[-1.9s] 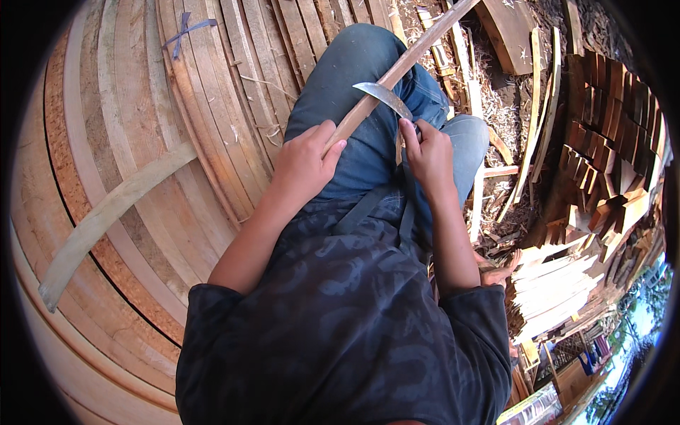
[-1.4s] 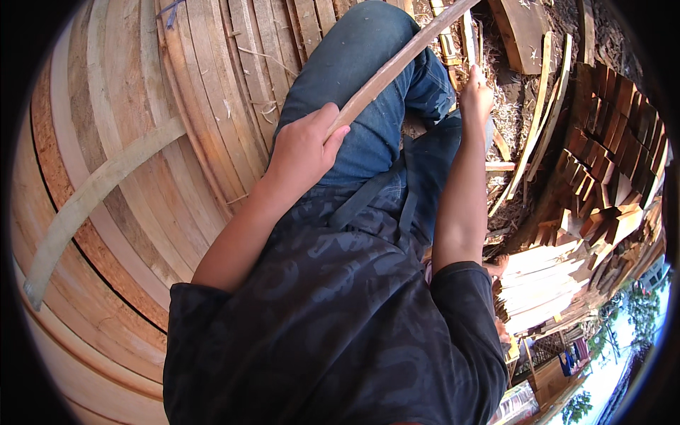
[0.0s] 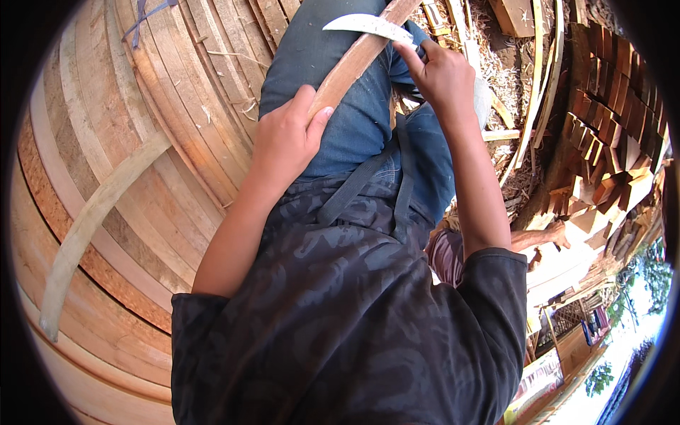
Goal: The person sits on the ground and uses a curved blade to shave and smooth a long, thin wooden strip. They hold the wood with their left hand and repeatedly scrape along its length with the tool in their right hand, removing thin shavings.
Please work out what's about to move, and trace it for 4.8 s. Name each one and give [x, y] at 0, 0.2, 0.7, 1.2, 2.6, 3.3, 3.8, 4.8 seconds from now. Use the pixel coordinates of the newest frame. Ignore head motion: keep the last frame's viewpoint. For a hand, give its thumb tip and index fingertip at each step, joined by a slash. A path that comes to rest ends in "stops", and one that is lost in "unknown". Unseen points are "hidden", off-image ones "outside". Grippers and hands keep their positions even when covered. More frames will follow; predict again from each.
long thin wooden strip: [372, 45] [382, 41] [388, 42] [383, 43] [343, 83] [365, 61] [340, 37] [344, 36]
curved-blade knife: [388, 31] [480, 17] [499, 17] [468, 42] [477, 23] [487, 24] [339, 85] [480, 31]
left hand: [331, 109]/[310, 110] [332, 109]/[310, 110] [335, 108]/[313, 109] [338, 108]/[321, 105] [293, 187]/[297, 168] [267, 182]/[260, 189] [301, 131]/[299, 154] [322, 104]/[317, 124]
right hand: [403, 45]/[432, 61] [475, 24]/[477, 53] [489, 22]/[485, 49] [424, 50]/[415, 76] [451, 7]/[443, 11] [468, 8]/[464, 12] [357, 102]/[381, 118] [475, 48]/[478, 67]

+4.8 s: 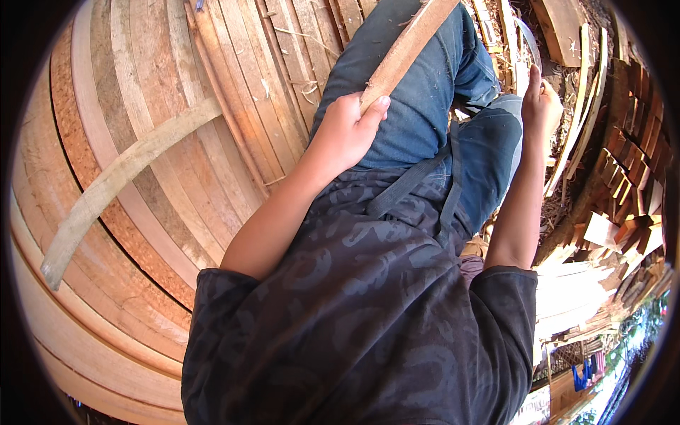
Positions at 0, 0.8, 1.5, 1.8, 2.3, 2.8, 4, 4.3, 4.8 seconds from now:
long thin wooden strip: [414, 37] [416, 30] [417, 33] [415, 39] [421, 52] [417, 55] [428, 54] stops
curved-blade knife: [533, 51] [421, 55] [491, 40] [474, 39] [458, 53] [447, 57] [468, 63] [470, 62] [516, 49]
left hand: [387, 98]/[378, 117] [396, 88]/[386, 108] [389, 98]/[378, 109] [377, 104]/[367, 112] [372, 101]/[353, 112] [376, 98]/[351, 109] stops
right hand: [529, 67]/[529, 86] [423, 74]/[460, 90] [463, 67]/[476, 71] [480, 66]/[466, 68] [472, 74]/[460, 96] [469, 73]/[466, 102] [484, 82]/[483, 111] [491, 75]/[489, 103] [516, 70]/[507, 90]

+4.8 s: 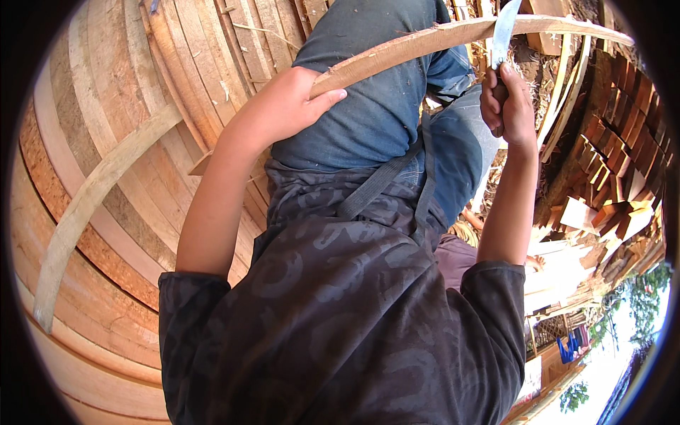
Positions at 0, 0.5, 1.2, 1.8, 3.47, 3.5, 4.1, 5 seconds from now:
curved-blade knife: [500, 45] [470, 53] [488, 43] [496, 47] [530, 44] [513, 45] [499, 54] [497, 59]
right hand: [499, 66]/[487, 87] [479, 74]/[472, 99] [489, 63]/[477, 85] [499, 67]/[485, 89] [530, 61]/[517, 79] [520, 62]/[508, 83] [510, 71]/[502, 93] [505, 74]/[500, 99]

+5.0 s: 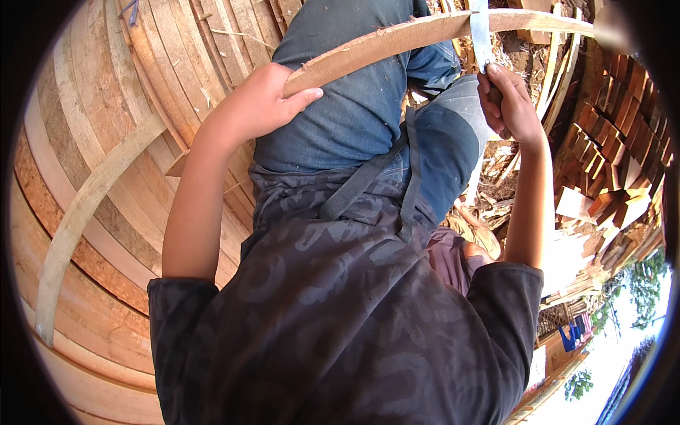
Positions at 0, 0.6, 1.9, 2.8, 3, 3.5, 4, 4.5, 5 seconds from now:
long thin wooden strip: [388, 41] [383, 37] [400, 32] [413, 16] [415, 24] [408, 19] [399, 9] outside [425, 3]
curved-blade knife: [481, 45] [479, 34] [469, 39] [500, 19] [504, 31] [519, 30] outside [422, 12] [448, 6]
left hand: [318, 91]/[295, 95] [316, 92]/[294, 97] [317, 90]/[298, 93] [325, 84]/[300, 107] [325, 85]/[298, 102] [329, 87]/[308, 96] [326, 85]/[303, 93] [330, 83]/[307, 91] [336, 79]/[317, 88]
right hand: [490, 60]/[487, 87] [487, 53]/[483, 80] [476, 61]/[467, 85] [500, 36]/[491, 55] [504, 48]/[499, 69] [517, 43]/[514, 61] [458, 19]/[465, 46] [430, 28]/[445, 52] [459, 17]/[470, 43]

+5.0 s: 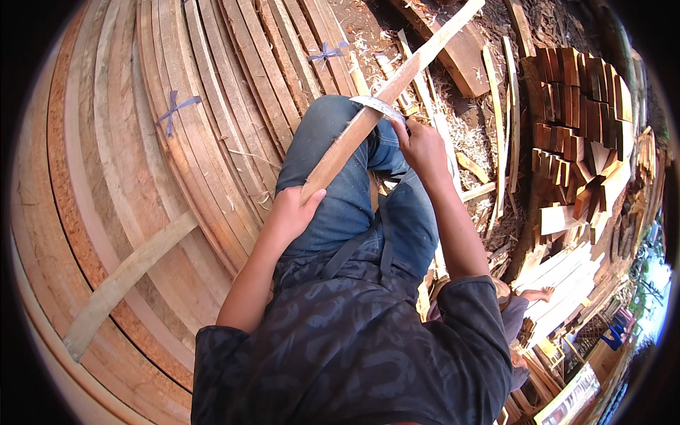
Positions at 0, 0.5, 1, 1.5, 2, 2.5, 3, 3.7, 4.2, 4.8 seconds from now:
long thin wooden strip: [370, 116] [370, 108] [354, 122] [351, 122] [350, 119] [355, 110] [357, 99] [363, 100] [371, 68] [405, 79]
curved-blade knife: [387, 110] [413, 84] [397, 84] [370, 111] [369, 102] [369, 93] [430, 49] [407, 57] [424, 120] [408, 111]
left hand: [322, 187]/[311, 195] [322, 189]/[312, 201] [326, 189]/[316, 204] [323, 188]/[315, 205] [329, 186]/[320, 199] [323, 190]/[318, 203] [318, 190]/[311, 199] [316, 191]/[307, 198] [309, 190]/[304, 197] [302, 208]/[277, 198]
right hand: [395, 117]/[410, 133] [414, 98]/[423, 116] [397, 99]/[410, 119] [374, 125]/[393, 140] [398, 70]/[413, 85] [376, 101]/[396, 117] [426, 57]/[440, 74] [419, 64]/[430, 83] [422, 131]/[415, 150] [378, 113]/[389, 126]

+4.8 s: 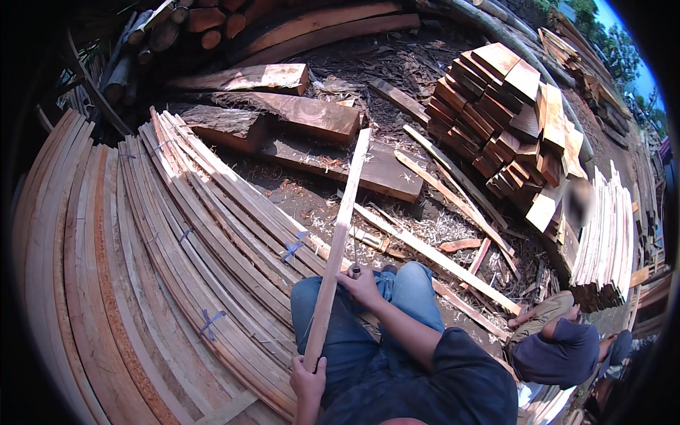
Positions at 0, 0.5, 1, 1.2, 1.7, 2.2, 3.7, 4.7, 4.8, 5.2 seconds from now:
long thin wooden strip: [339, 242] [326, 258] [326, 286] [327, 291] [331, 291] [328, 290] [326, 287] [325, 281] stops
curved-blade knife: [355, 260] [345, 266] [345, 281] [349, 283] [343, 292] [344, 310] [345, 302] [404, 201] [407, 204] [334, 288]
left hand: [323, 359]/[304, 359] [316, 362]/[305, 363] [310, 352]/[313, 364] [321, 365]/[317, 370] [323, 364]/[330, 375] stops
right hand: [337, 275]/[350, 278] [328, 290]/[340, 288] [331, 304]/[344, 303] [333, 304]/[344, 303] [348, 299]/[358, 307] [350, 315]/[370, 311] [350, 308]/[371, 305] [406, 214]/[420, 220] [409, 216]/[424, 221] [340, 292]/[359, 288]

